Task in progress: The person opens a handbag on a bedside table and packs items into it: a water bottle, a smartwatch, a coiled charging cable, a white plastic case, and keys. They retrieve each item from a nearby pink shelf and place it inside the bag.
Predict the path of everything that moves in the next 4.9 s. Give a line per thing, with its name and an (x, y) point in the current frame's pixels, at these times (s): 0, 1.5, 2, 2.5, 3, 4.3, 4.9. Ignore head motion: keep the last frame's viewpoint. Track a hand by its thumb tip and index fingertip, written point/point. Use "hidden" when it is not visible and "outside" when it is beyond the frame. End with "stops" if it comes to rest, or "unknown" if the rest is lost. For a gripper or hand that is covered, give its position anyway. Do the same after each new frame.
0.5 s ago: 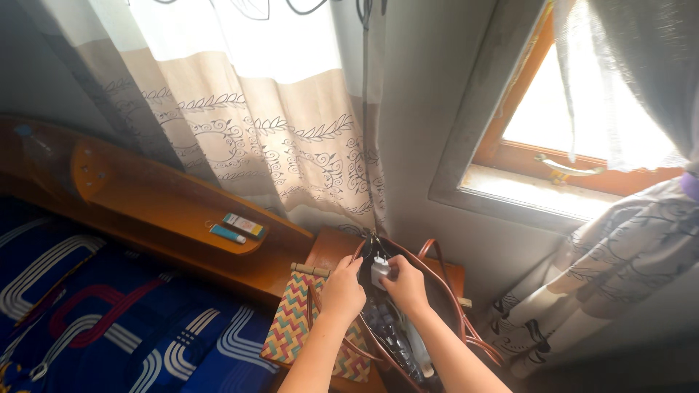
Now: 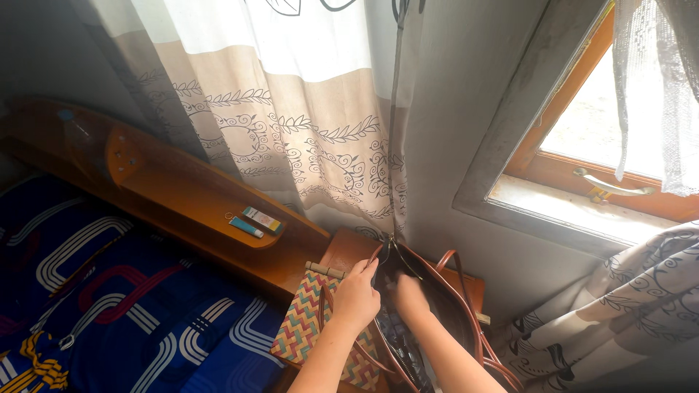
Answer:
left hand: (371, 290)/(376, 259) outside unknown
right hand: (391, 291)/(396, 284) outside outside unknown

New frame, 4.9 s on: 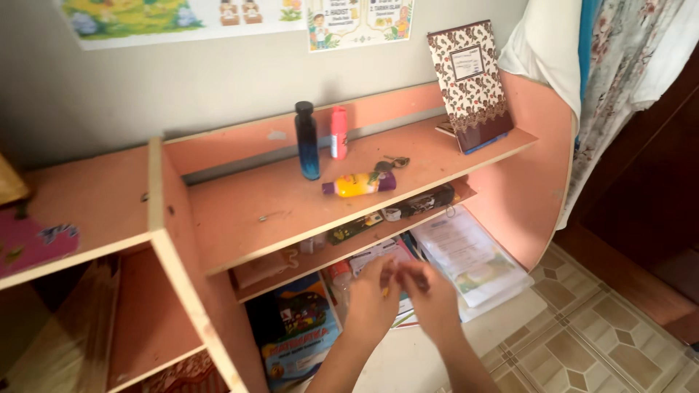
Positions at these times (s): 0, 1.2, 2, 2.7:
keys on a ring with a dark fob: (390, 166) (407, 145) (433, 175) (381, 226)
left hand: (395, 277)/(394, 257) (396, 139)/(390, 130) (423, 159)/(419, 155) (364, 209)/(372, 202)
right hand: (405, 274)/(401, 264) (417, 132)/(413, 132) (441, 156)/(427, 155) (387, 213)/(377, 215)

